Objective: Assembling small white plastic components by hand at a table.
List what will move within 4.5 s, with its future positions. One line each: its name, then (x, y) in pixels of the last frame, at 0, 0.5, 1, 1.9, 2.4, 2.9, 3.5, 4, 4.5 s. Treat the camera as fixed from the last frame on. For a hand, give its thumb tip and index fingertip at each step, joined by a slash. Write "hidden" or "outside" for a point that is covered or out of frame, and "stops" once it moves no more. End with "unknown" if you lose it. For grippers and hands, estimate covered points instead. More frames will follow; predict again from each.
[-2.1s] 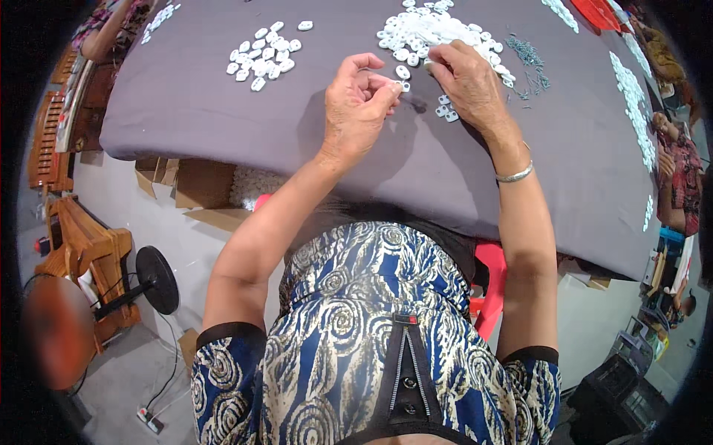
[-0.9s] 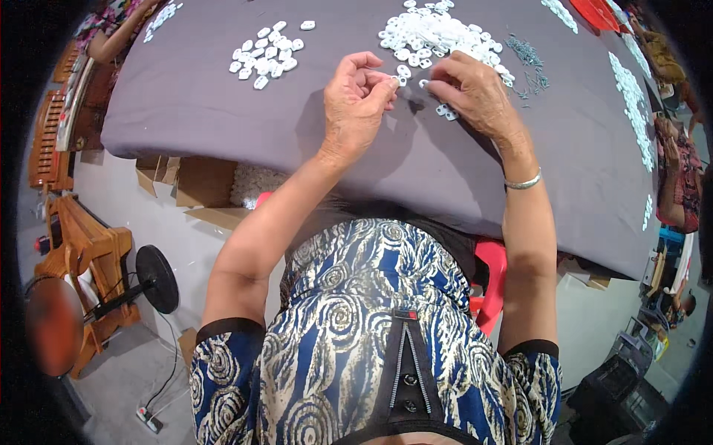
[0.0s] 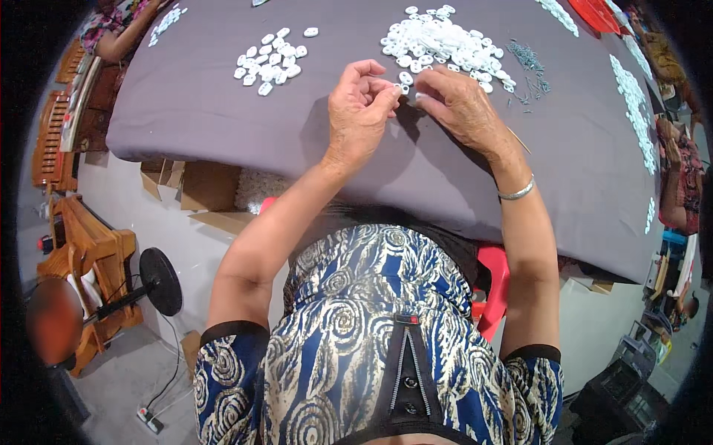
white oval plastic shell: (420, 96) (416, 70) (412, 74) (406, 84) (405, 79) (396, 78) stops
right hand: (425, 101)/(426, 90) (423, 74)/(418, 70) (417, 77)/(414, 71) (408, 82)/(403, 80) (411, 75)/(404, 78) (408, 91)/(408, 87) (405, 86)/(405, 87) stops

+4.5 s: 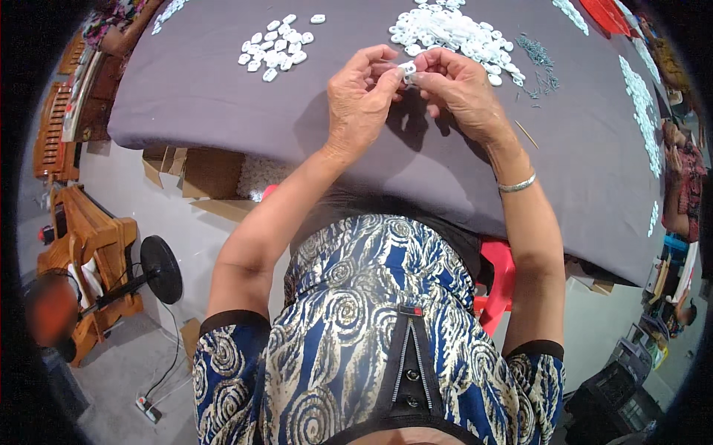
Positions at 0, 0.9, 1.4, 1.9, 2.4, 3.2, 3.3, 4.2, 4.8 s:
small white plastic insert with holes: (409, 79) (414, 88) (409, 83) (405, 80) (412, 86) (413, 85) (407, 88) (379, 91) (397, 82)
white oval plastic shell: (407, 68) (414, 77) (410, 75) (407, 71) (412, 77) (413, 82) (405, 87) (379, 91) (397, 81)
left hand: (399, 70)/(395, 55) (405, 76)/(402, 61) (403, 72)/(400, 61) (399, 70)/(399, 58) (402, 76)/(396, 59) (398, 66)/(405, 54) (376, 55)/(415, 52) (354, 59)/(395, 74) (359, 51)/(404, 61)
right hand: (417, 74)/(415, 73) (422, 83)/(422, 64) (415, 78)/(422, 61) (413, 77)/(420, 59) (410, 97)/(414, 66) (402, 101)/(420, 90) (392, 105)/(408, 92) (382, 111)/(386, 101) (384, 98)/(403, 89)

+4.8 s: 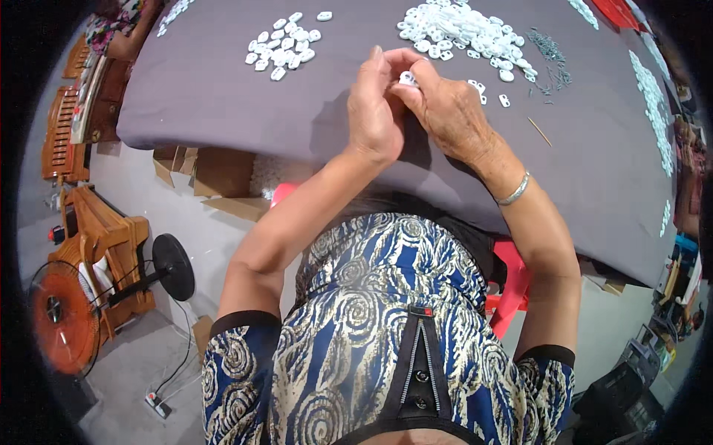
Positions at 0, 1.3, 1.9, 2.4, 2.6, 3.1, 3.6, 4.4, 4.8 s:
small white plastic insert with holes: hidden hidden hidden (440, 74) (438, 74) (432, 76) (426, 78) (426, 76) (420, 72)
left hand: (368, 48)/(414, 58) (416, 82)/(415, 72) (421, 78)/(418, 71) (438, 90)/(430, 68) (452, 103)/(448, 74) (424, 97)/(429, 85) (418, 76)/(419, 74) (423, 74)/(426, 67) (415, 73)/(418, 59)
right hand: (395, 95)/(414, 86) (474, 82)/(482, 76) (466, 74)/(467, 70) (452, 76)/(450, 74) (453, 77)/(450, 76) (429, 73)/(428, 76) (433, 77)/(430, 79) (436, 75)/(429, 76) (430, 73)/(425, 71)

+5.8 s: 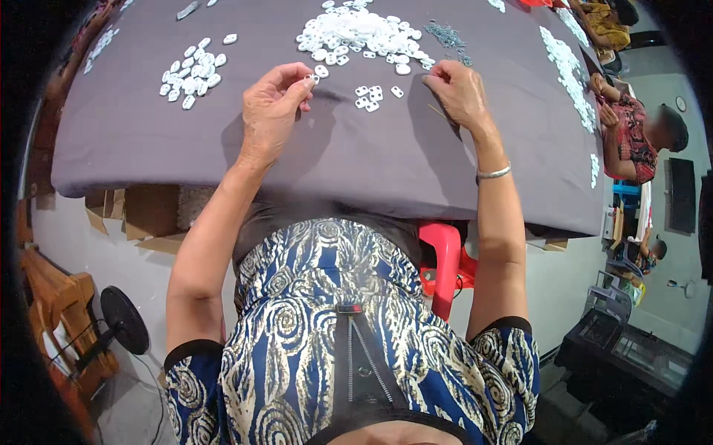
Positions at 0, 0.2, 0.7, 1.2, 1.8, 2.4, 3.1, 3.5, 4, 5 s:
right hand: (430, 77)/(436, 76) (420, 71)/(426, 71) (420, 69)/(422, 65) (419, 77)/(425, 73) (421, 79)/(425, 74) (422, 80)/(425, 76) (427, 76)/(426, 73) (423, 82)/(426, 79) (417, 81)/(418, 76) (434, 72)/(432, 70)

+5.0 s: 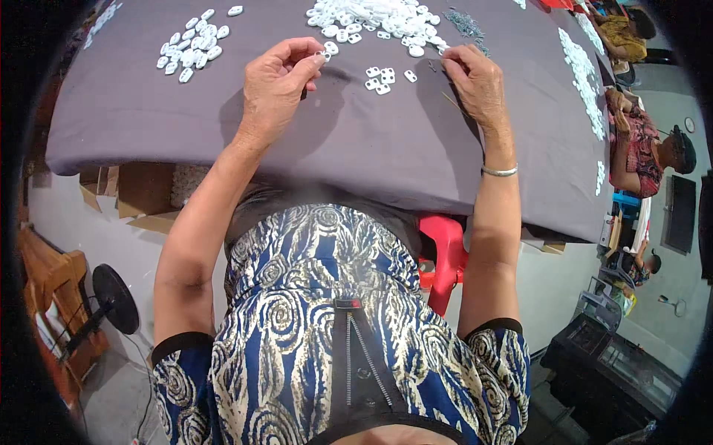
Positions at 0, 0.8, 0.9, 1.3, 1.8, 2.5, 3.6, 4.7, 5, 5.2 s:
tiny metal spring: hidden hidden hidden hidden (472, 58) (452, 71) (341, 43) (332, 51) stops
left hand: (320, 56)/(322, 49) (320, 57)/(322, 49) (320, 57)/(323, 49) (319, 59)/(322, 52) (318, 59)/(322, 51) (315, 64)/(319, 55) (334, 62)/(332, 42) stops
right hand: (450, 60)/(448, 58) (441, 56)/(442, 56) (441, 58)/(444, 58) (441, 60)/(449, 61) (476, 62)/(475, 60) (454, 77)/(457, 75) (349, 37)/(344, 45) (336, 48)/(337, 51) (332, 50)/(335, 54) (335, 49)/(335, 57)

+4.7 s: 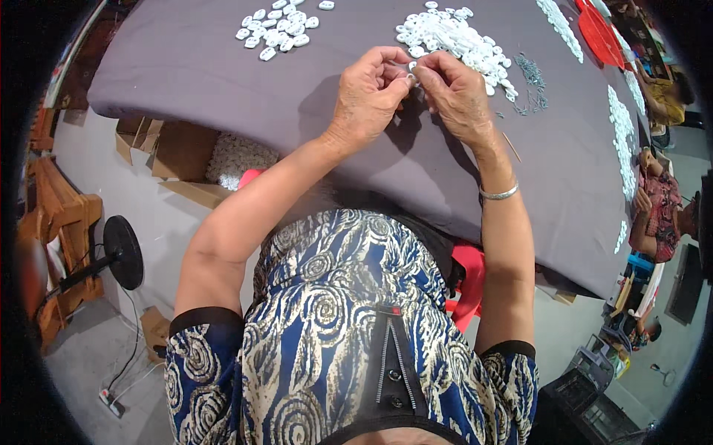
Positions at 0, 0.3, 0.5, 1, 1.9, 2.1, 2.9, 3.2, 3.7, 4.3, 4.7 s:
small white plastic insert with holes: (410, 78) (404, 78) (408, 78) (413, 79) (410, 74) (403, 69) (387, 54) (389, 56) (404, 68) (405, 64) (411, 66)
white oval plastic shell: (413, 66) (413, 66) (413, 66) (413, 66) (413, 66) (413, 66) (403, 67) (402, 68) (424, 54) (414, 70) (419, 69)
left hand: (412, 80)/(408, 59) (408, 78)/(403, 59) (412, 79)/(406, 61) (411, 78)/(404, 56) (410, 75)/(401, 56) (404, 71)/(395, 52) (385, 56)/(377, 39) (387, 57)/(380, 40) (401, 71)/(395, 50) (402, 66)/(396, 44) (407, 67)/(401, 45)
right hand: (420, 70)/(419, 72) (416, 71)/(416, 75) (419, 70)/(416, 77) (489, 50)/(480, 53) (454, 98)/(455, 93) (452, 96)/(452, 91) (411, 68)/(414, 63) (410, 71)/(410, 62) (426, 58)/(424, 53) (413, 78)/(411, 70) (415, 76)/(419, 58)

